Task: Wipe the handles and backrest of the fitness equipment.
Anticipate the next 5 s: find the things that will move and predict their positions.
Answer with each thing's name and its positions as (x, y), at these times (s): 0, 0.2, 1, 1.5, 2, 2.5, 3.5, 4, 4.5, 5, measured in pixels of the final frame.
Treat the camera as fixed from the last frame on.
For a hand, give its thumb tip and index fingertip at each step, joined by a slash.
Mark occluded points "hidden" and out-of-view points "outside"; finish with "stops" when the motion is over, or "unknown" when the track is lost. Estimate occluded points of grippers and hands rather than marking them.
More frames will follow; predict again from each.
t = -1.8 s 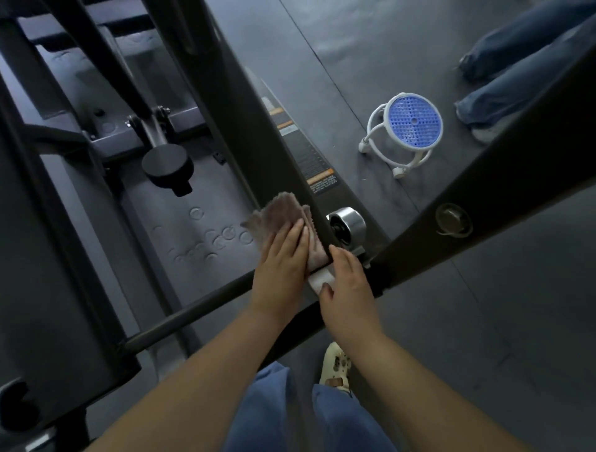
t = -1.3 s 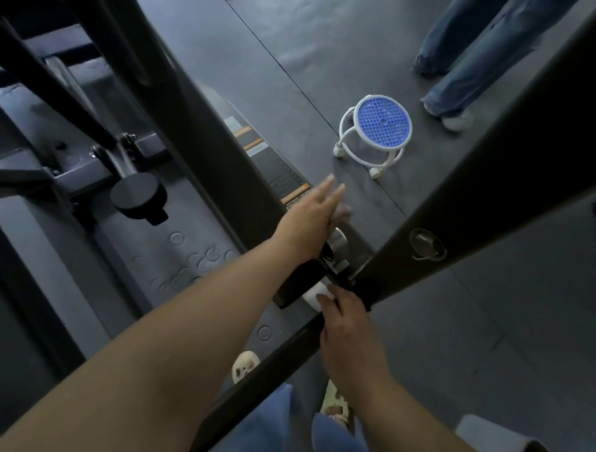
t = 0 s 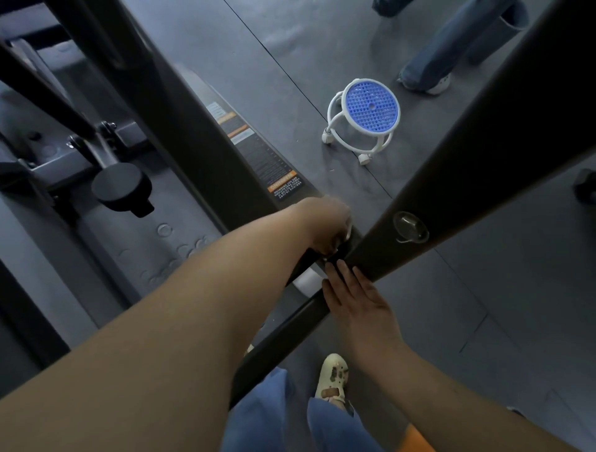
pinkish-brown cleaning cloth: (345, 222) (341, 218) (343, 225) (324, 221) (327, 248) (392, 308) (351, 293) (351, 289) (354, 287) (347, 286)
left hand: (342, 244)/(353, 225) (339, 245)/(344, 223) (339, 246)/(349, 228) (324, 240)/(306, 206) (323, 280)/(324, 243) (408, 336)/(363, 282) (365, 302)/(342, 285) (365, 279)/(342, 255) (367, 278)/(339, 254) (360, 284)/(337, 263)
right hand: (351, 329)/(334, 289) (342, 312)/(321, 272) (352, 322)/(338, 287) (343, 324)/(335, 290) (350, 348)/(342, 326) (417, 357)/(413, 351) (390, 293)/(381, 289) (372, 299)/(363, 301) (373, 297)/(360, 294) (369, 297)/(354, 292)

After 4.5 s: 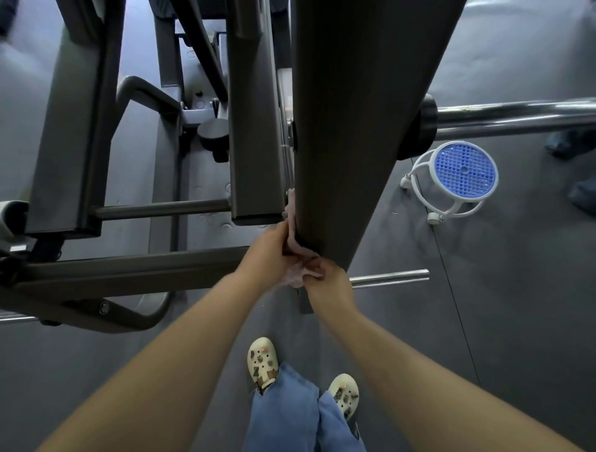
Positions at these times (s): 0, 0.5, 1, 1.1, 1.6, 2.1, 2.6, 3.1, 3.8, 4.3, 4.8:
pinkish-brown cleaning cloth: (297, 253) (294, 251) (297, 261) (298, 258) (275, 227) (280, 271) (271, 274) (278, 278) (297, 279) (475, 135) (405, 130)
left hand: (311, 250)/(303, 221) (304, 253)/(296, 226) (319, 254)/(309, 218) (310, 257)/(303, 218) (296, 267)/(274, 229) (311, 279)/(307, 269) (274, 293)/(288, 277) (269, 283)/(281, 268) (297, 292)/(311, 284) (471, 162)/(451, 122) (436, 149)/(416, 120)
right hand: (308, 272)/(302, 266) (308, 273)/(300, 264) (310, 278)/(303, 273) (313, 280)/(304, 279) (289, 272)/(270, 230) (320, 276)/(276, 279) (320, 302)/(282, 302) (321, 297)/(285, 297) (388, 302)/(340, 270) (581, 163)/(521, 119) (424, 149)/(401, 66)

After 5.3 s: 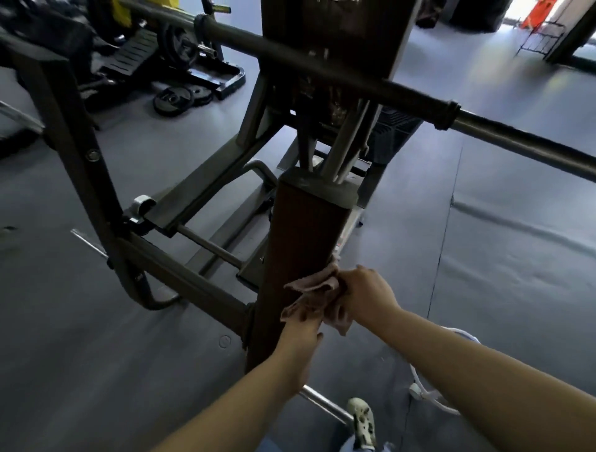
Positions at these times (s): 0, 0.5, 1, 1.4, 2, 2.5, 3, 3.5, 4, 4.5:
pinkish-brown cleaning cloth: (318, 294) (328, 285) (328, 295) (327, 294) (322, 300) (326, 300) (328, 288) (317, 400) (286, 378) (289, 379)
left hand: (321, 310)/(328, 301) (337, 298)/(324, 282) (318, 286)/(320, 284) (316, 315)/(318, 301) (305, 312)/(308, 307) (309, 296)/(310, 295) (321, 306)/(324, 300) (309, 414)/(311, 401) (277, 389)/(279, 383) (278, 376)/(282, 372)
right hand: (340, 286)/(334, 286) (342, 288)/(340, 278) (325, 287)/(316, 283) (327, 287)/(322, 280) (313, 302)/(318, 286) (312, 301)/(312, 287) (339, 301)/(327, 299) (328, 395)/(316, 380) (288, 373)/(285, 365) (278, 381)/(279, 375)

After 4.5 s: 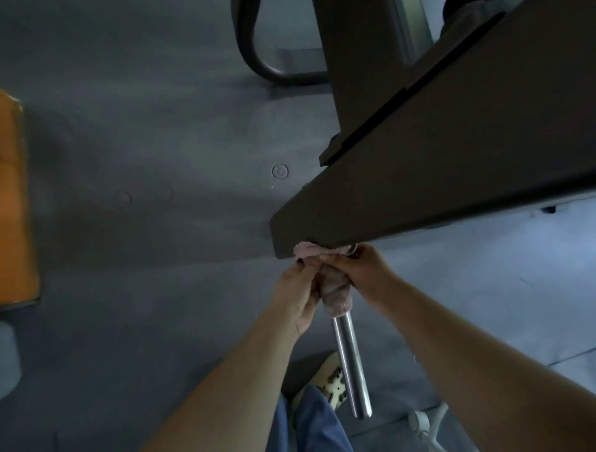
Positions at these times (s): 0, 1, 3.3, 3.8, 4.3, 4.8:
pinkish-brown cleaning cloth: (330, 275) (323, 270) outside (564, 105) (556, 134) (534, 121)
left hand: (320, 255)/(328, 255) (315, 272)/(321, 276) outside (564, 113)/(481, 131) (538, 136)/(506, 90) (524, 114)/(477, 69)
right hand: (315, 259)/(321, 255) (335, 265)/(339, 261) outside outside/(575, 138) outside/(586, 117) outside

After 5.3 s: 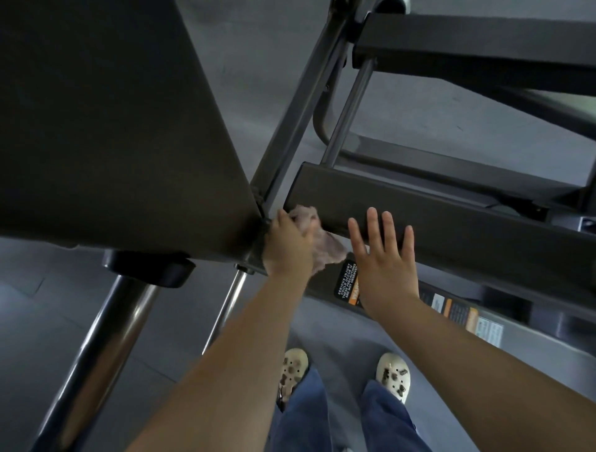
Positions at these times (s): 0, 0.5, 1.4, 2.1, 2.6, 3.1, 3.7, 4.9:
pinkish-brown cleaning cloth: (317, 240) (311, 236) (314, 244) (574, 296) outside outside outside outside
left hand: (309, 221)/(279, 212) (323, 245)/(293, 201) (319, 254)/(282, 209) (584, 322)/(595, 230) outside outside outside outside
right hand: (362, 269)/(359, 212) (362, 271)/(361, 213) (366, 272)/(360, 218) (586, 354)/outside outside outside outside outside

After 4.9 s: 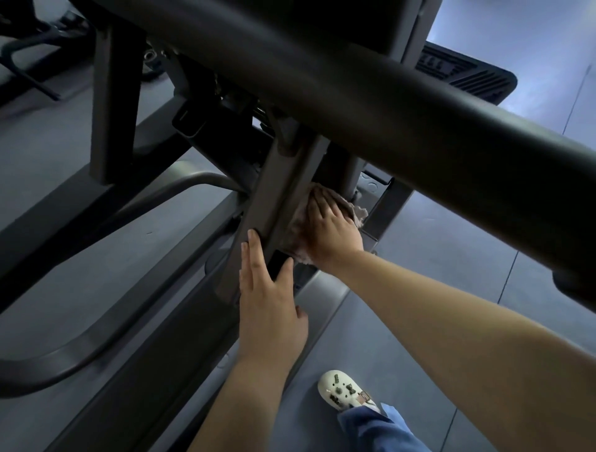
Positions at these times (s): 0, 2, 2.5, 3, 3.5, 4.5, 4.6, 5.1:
pinkish-brown cleaning cloth: (315, 220) (314, 373) hidden hidden hidden hidden outside outside
left hand: (305, 297)/(293, 246) (316, 397)/(265, 301) unknown
right hand: (296, 230)/(312, 187) (315, 347)/(298, 313) unknown

